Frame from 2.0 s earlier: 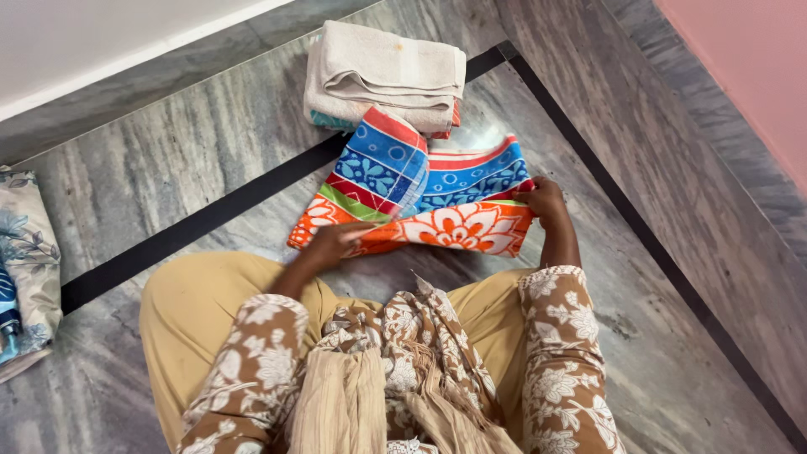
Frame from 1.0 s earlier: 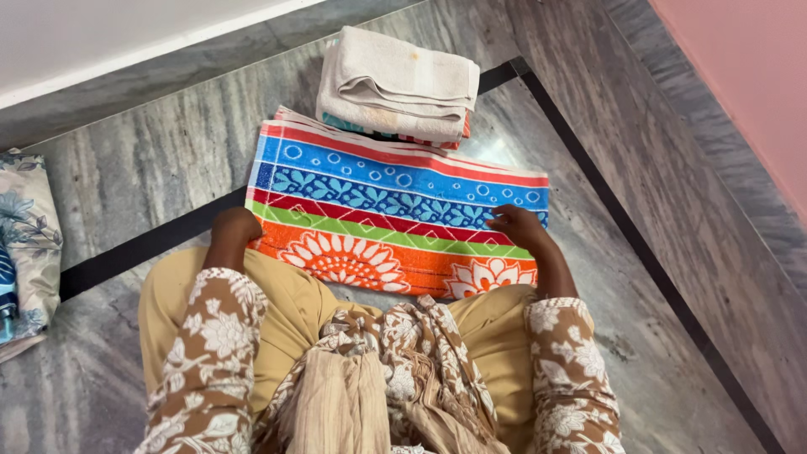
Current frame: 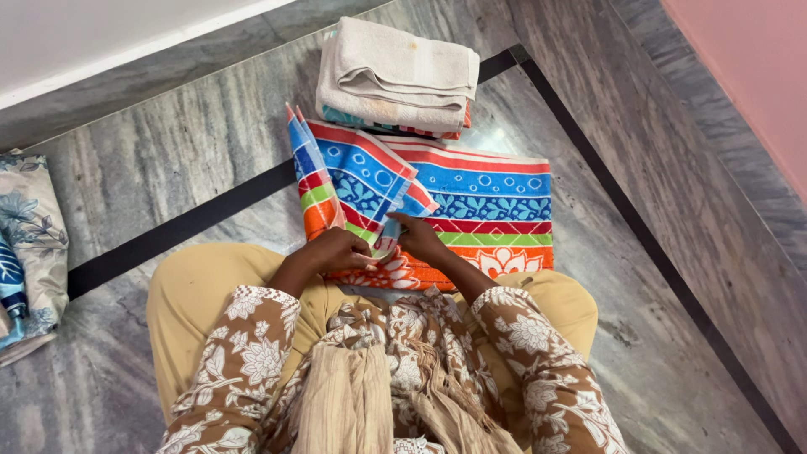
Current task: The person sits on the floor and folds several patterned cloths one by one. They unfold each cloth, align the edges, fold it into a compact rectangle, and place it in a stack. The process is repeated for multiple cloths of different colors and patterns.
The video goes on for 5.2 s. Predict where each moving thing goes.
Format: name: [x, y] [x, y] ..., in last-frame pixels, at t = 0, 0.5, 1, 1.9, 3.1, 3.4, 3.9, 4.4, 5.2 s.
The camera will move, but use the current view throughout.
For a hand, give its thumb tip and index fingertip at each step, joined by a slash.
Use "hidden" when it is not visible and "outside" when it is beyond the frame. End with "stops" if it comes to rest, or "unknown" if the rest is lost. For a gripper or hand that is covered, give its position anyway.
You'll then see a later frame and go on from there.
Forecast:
colorful striped floral towel: [422, 209] [407, 208] [404, 206] [403, 209] [403, 210] [397, 209] [386, 204] [395, 211] [395, 196]
left hand: [369, 268]/[367, 255] [283, 236]/[281, 224] [365, 236]/[366, 196] [372, 222]/[381, 200] [370, 244]/[372, 229] [235, 187]/[224, 182] [213, 154]/[213, 156] [234, 161]/[249, 162] [260, 185]/[254, 179]
right hand: [398, 239]/[388, 210] [407, 233]/[408, 210] [401, 235]/[402, 220] [389, 223]/[396, 192] [396, 253]/[388, 220] [488, 243]/[488, 222] [559, 212]/[555, 210] [549, 196]/[539, 202] [545, 205]/[544, 205]

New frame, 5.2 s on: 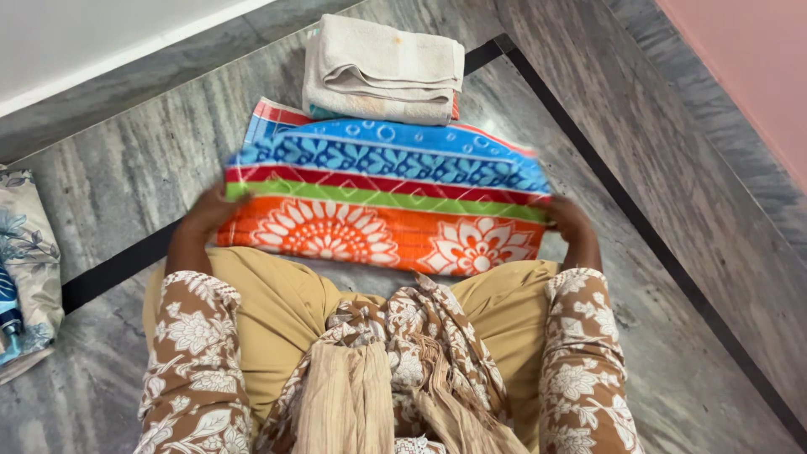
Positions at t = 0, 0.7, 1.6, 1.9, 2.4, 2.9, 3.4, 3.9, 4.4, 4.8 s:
colorful striped floral towel: [385, 197] [387, 202] [377, 194] [377, 203] [391, 197] [378, 193] [361, 182] [357, 181] [344, 185] [331, 183]
left hand: [249, 192]/[243, 187] [260, 212]/[261, 210] [176, 156]/[173, 158] [194, 155]/[192, 156] [254, 151]/[225, 147] [251, 167]/[212, 161] [211, 155]/[185, 157] [384, 186]/[366, 151] [399, 198]/[398, 187] [372, 197]/[351, 161]
right hand: [535, 199]/[535, 199] [543, 207]/[543, 187] [584, 205]/[591, 201] [570, 199]/[565, 204] [556, 174]/[564, 176] [503, 186]/[531, 184] [506, 178]/[506, 173] [498, 173]/[497, 170] [448, 178]/[451, 171] [389, 212]/[402, 181]

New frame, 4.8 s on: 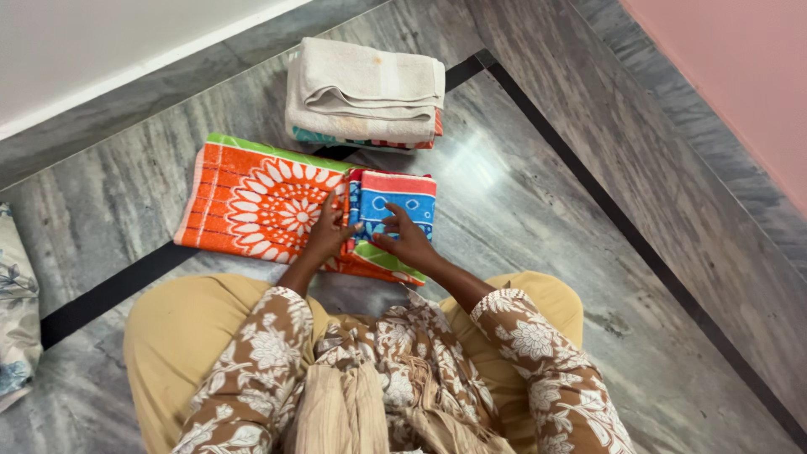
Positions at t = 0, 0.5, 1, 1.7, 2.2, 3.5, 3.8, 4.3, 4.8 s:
colorful striped floral towel: [315, 212] [306, 212] [310, 214] [394, 223] [350, 227] [377, 50] [376, 64] [375, 81] [507, 168]
stack of folded towels with cream towel on top: [366, 95] [366, 95] [366, 95] [366, 95] [366, 95] [366, 95] [366, 95] [378, 87] [501, 168]
left hand: [357, 224]/[335, 189] [327, 217]/[335, 205] [363, 235]/[349, 206] [361, 219]/[369, 218] [326, 216]/[309, 217] [350, 69]/[307, 28] [336, 74]/[303, 48] [336, 93]/[316, 84] [470, 172]/[439, 155]
right hand: [375, 239]/[386, 206] [363, 321]/[349, 265] [399, 221]/[431, 199] [450, 201]/[489, 158] [381, 218]/[415, 191] [408, 87]/[440, 53] [453, 68]/[462, 64] [436, 111]/[425, 118] [542, 201]/[527, 203]

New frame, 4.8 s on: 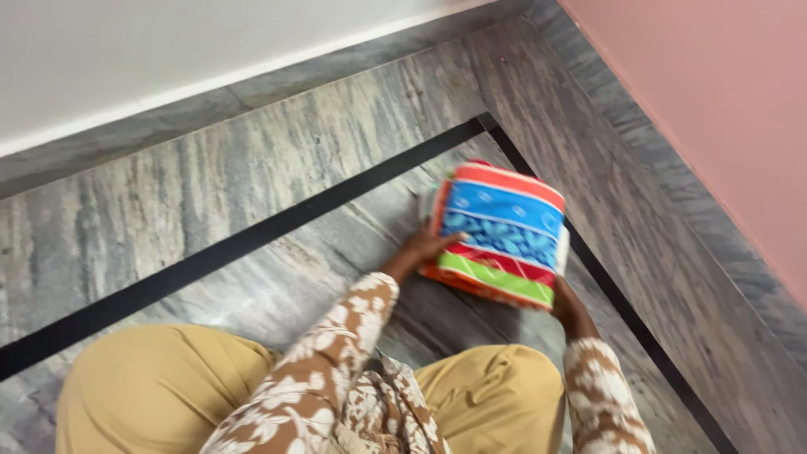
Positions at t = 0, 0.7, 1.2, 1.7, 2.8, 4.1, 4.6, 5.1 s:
colorful striped floral towel: [499, 235] [628, 377] [621, 374] [427, 259] [270, 295] [392, 254] [392, 235] [400, 241]
stack of folded towels with cream towel on top: [494, 245] outside stops
left hand: [463, 238]/[433, 217] [573, 347]/[561, 308] [582, 359]/[578, 355] [344, 254]/[354, 250] [304, 342]/[289, 297] [327, 340]/[321, 334] [327, 333]/[312, 312] [347, 336]/[337, 333]
right hand: [534, 270]/[519, 270] [648, 436]/[676, 448] [650, 395]/[643, 393] [547, 295]/[532, 288] [336, 358]/[340, 309] [399, 276]/[430, 252] [360, 297]/[382, 270] [368, 307]/[379, 273]

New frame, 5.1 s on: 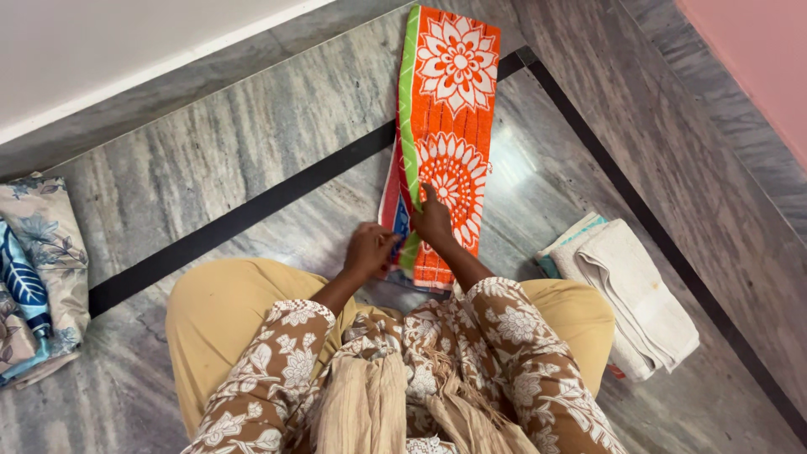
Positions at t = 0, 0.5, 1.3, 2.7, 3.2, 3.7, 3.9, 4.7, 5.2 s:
colorful striped floral towel: [446, 149] [438, 150] [407, 172] [414, 256] [405, 92] [402, 146] [396, 172] [380, 178] [378, 176]
left hand: [397, 239]/[388, 236] [396, 245]/[380, 245] [321, 209]/[295, 205] [108, 189]/[132, 183] outside/[34, 7] [106, 162]/[119, 167] [154, 227]/[169, 218] [241, 180]/[227, 189] [257, 219]/[228, 230]
right hand: [416, 213]/[425, 182] [414, 214]/[413, 203] [423, 214]/[459, 182] [760, 264]/[736, 252] outside [706, 191]/[714, 189] [630, 247]/[630, 224] [505, 206]/[529, 184] [508, 234]/[518, 229]

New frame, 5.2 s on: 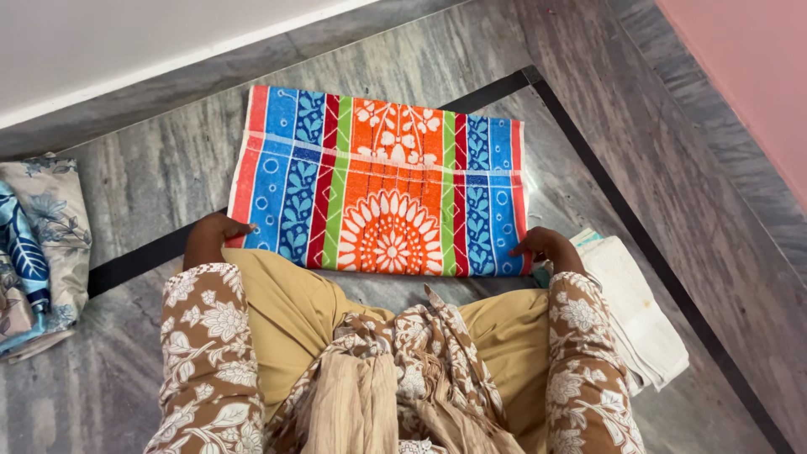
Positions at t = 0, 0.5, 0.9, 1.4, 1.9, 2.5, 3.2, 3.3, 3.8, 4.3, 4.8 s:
colorful striped floral towel: [383, 187] [381, 173] [388, 185] [386, 184] [383, 182] [393, 198] [387, 185] [391, 186] [402, 195] stops
left hand: [260, 221]/[230, 230] [209, 172]/[219, 180] [225, 189]/[219, 198] [223, 185]/[217, 191] [208, 189]/[196, 180] [214, 145]/[208, 141] [273, 192]/[253, 197] [277, 190]/[266, 186] [260, 149]/[273, 161] [101, 141]/[54, 186] [223, 166]/[199, 141]
right hand: [507, 253]/[517, 249] [550, 204]/[546, 194] [537, 212]/[538, 205] [542, 216]/[547, 217] [568, 203]/[572, 194] [570, 182]/[564, 180] [499, 215]/[516, 208] [504, 218]/[518, 218] [515, 225]/[547, 210] [514, 225]/[547, 207] [513, 213]/[550, 181]

